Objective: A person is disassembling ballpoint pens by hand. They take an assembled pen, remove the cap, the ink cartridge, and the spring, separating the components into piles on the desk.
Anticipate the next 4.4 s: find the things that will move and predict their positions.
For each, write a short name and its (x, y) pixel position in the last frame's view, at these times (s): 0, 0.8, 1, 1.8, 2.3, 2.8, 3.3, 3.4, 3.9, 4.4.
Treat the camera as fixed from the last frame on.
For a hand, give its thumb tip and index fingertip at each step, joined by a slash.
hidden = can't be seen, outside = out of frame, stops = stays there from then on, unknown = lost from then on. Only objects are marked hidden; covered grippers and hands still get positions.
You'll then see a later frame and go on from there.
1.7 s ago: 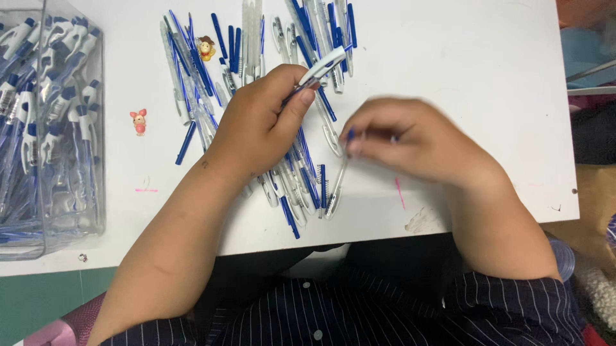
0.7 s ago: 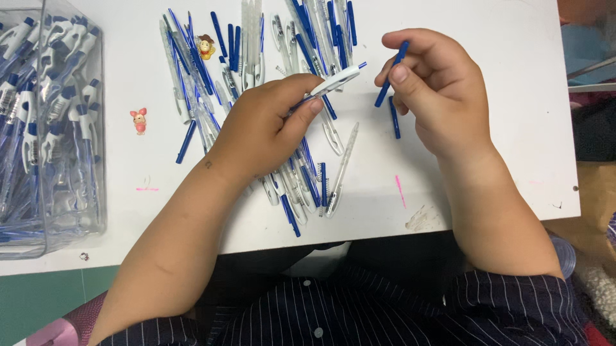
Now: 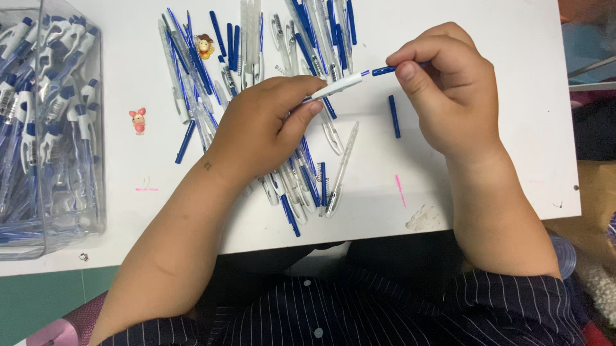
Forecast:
clear pen barrel with white clip: (308, 100) (312, 104) (315, 108) (320, 113) (322, 117) (325, 118) (330, 124) (329, 125) (327, 123) (308, 92)
blue pen plunger: (397, 67) (384, 80) (382, 83) (367, 87) (367, 92) (357, 92) (375, 96) (374, 95) (370, 93) (349, 57)
left hand: (316, 106)/(327, 89) (318, 112)/(330, 94) (323, 116)/(337, 106) (327, 121)/(325, 131) (328, 123)/(326, 137) (331, 128)/(348, 121) (335, 135)/(350, 129) (335, 135)/(350, 129) (334, 132)/(336, 145) (314, 101)/(329, 79)
right hand: (398, 61)/(393, 59) (384, 75)/(377, 74) (374, 84)/(364, 58) (382, 69)/(385, 75) (380, 73)/(381, 82) (369, 99)/(370, 83) (386, 85)/(382, 83) (383, 87)/(376, 84) (382, 87)/(373, 84) (378, 89)/(384, 47)

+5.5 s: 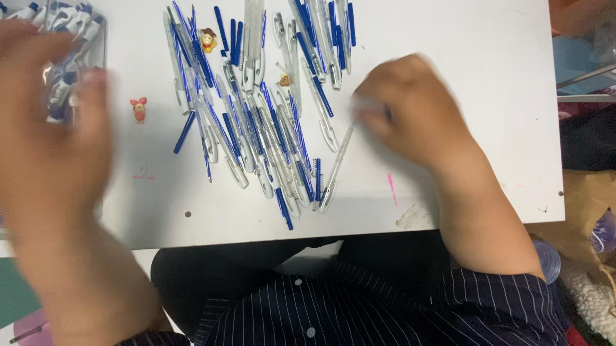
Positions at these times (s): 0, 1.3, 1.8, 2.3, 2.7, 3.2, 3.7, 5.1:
clear pen barrel with white clip: (336, 167) (216, 25) (251, 36) (287, 73) (291, 80) (316, 112) (321, 119) (317, 112)
small metal spring: hidden (345, 178) (357, 181) (367, 184) (375, 185) (380, 90) (376, 91) hidden
left hand: (88, 72)/(71, 41) (231, 42)/(253, 43) (257, 44)/(260, 69) (298, 81)/(292, 87) (304, 87)/(290, 95) (328, 119)/(326, 129) (330, 126)/(326, 136) (325, 118)/(314, 126)
right hand: (358, 111)/(356, 102) (403, 44)/(407, 39) (383, 192)/(368, 178) (365, 187)/(383, 175) (370, 182)/(371, 178) (401, 86)/(417, 79) (390, 87)/(404, 82) (377, 88)/(360, 71)

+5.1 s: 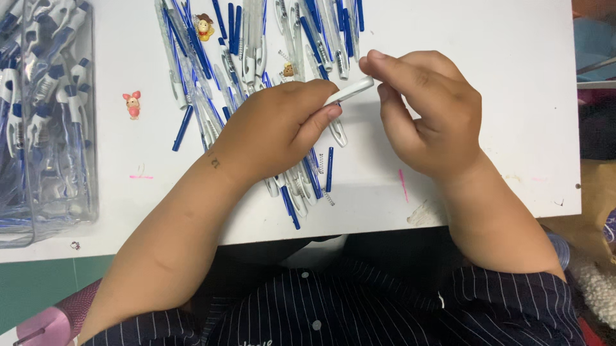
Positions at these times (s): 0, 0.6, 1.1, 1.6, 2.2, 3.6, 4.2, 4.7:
clear pen barrel with white clip: (324, 105) (296, 69) (293, 66) (294, 68) (306, 83) (291, 90) (263, 48) (276, 52)
blue pen plunger: (329, 169) (329, 169) (346, 167) hidden hidden (362, 156) stops
blue ink refill: hidden hidden hidden (315, 115) (321, 126) stops
left hand: (334, 111)/(321, 119) (308, 73)/(303, 81) (305, 69)/(300, 71) (305, 71)/(298, 73) (314, 90)/(304, 83) (307, 93)/(318, 90) (273, 46)/(260, 69) (284, 57)/(280, 58)
right hand: (390, 77)/(374, 59) (329, 133)/(326, 124) (321, 137)/(324, 127) (326, 132)/(330, 126) (370, 219)/(351, 185) (483, 39)/(439, 93) (422, 144)/(441, 164) (379, 51)/(394, 59)

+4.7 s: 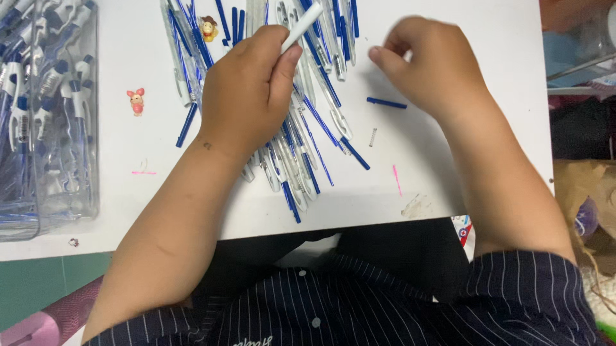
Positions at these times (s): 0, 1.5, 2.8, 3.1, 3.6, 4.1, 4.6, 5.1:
clear pen barrel with white clip: (284, 48) (300, 71) (297, 69) (296, 70) (301, 72) (302, 78) (313, 88) (319, 96)
blue pen plunger: (387, 103) (387, 103) (387, 103) (387, 103) (388, 88) (389, 73) (382, 65) (390, 66)
small metal spring: (372, 137) (372, 137) (372, 137) (455, 157) (401, 135) (333, 108) (333, 108) hidden
left hand: (292, 53)/(287, 55) (314, 74)/(311, 83) (308, 73)/(301, 76) (306, 73)/(300, 76) (312, 78)/(305, 81) (314, 81)/(309, 84) (324, 94)/(324, 93) (334, 102)/(331, 106)
right hand: (376, 51)/(389, 59) (431, 35)/(420, 41) (465, 101)/(475, 108) (456, 156)/(466, 174) (341, 103)/(352, 114) (393, 78)/(390, 77) (390, 57)/(382, 60) (409, 52)/(401, 43)

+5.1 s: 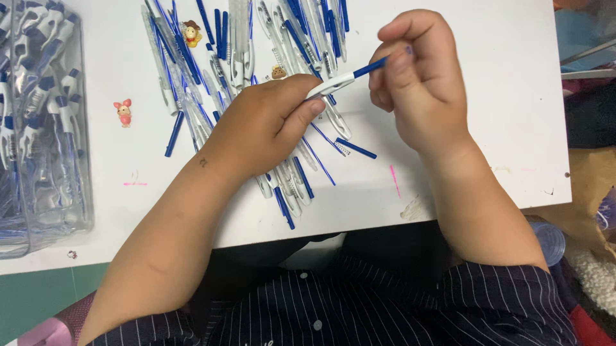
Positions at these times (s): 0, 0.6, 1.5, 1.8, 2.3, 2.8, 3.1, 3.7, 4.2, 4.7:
clear pen barrel with white clip: (305, 99) (311, 106) (311, 107) (311, 109) (312, 108) (307, 106) (313, 114) (314, 114) (316, 115) (311, 110)
blue pen plunger: (373, 65) (349, 81) (352, 78) (349, 78) (353, 77) (346, 69) (345, 82) (356, 76) (356, 82) (347, 77)
left hand: (319, 104)/(319, 108) (323, 111)/(310, 126) (320, 116)/(314, 132) (321, 116)/(318, 136) (324, 115)/(315, 134) (320, 113)/(331, 115) (328, 123)/(340, 129) (327, 125)/(339, 123) (325, 125)/(336, 135) (323, 118)/(333, 120)
right hand: (394, 49)/(387, 38) (359, 70)/(337, 75) (365, 67)/(358, 69) (364, 72)/(354, 69) (367, 64)/(369, 76) (359, 82)/(350, 50) (355, 89)/(353, 65) (369, 67)/(364, 67) (367, 70)/(366, 81) (361, 90)/(355, 68)

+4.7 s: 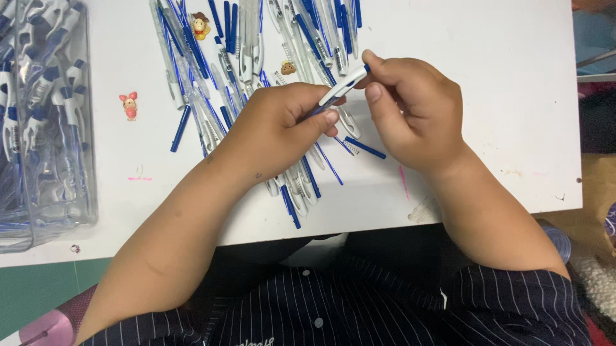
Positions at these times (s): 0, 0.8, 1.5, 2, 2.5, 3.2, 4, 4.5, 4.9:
clear pen barrel with white clip: (321, 106) (307, 76) hidden hidden hidden hidden hidden hidden hidden
blue pen plunger: (361, 72) (346, 33) hidden hidden hidden hidden hidden hidden hidden
clear pen barrel with white clip: hidden (336, 103) (336, 103) (333, 97) (358, 70) (319, 99) (290, 74) (296, 82) (308, 95)
small metal spring: (352, 148) (352, 148) (352, 148) (352, 148) (352, 148) (352, 148) (352, 148) (349, 142) (377, 80)
left hand: (334, 114)/(343, 116) (310, 70)/(322, 101) unknown
right hand: (374, 86)/(369, 64) (408, 38)/(403, 25) (434, 34)/(425, 20) (340, 116)/(361, 112) (375, 100)/(382, 105) (339, 116)/(342, 111) (352, 146)/(347, 127) (345, 148)/(345, 142) (381, 77)/(398, 63)

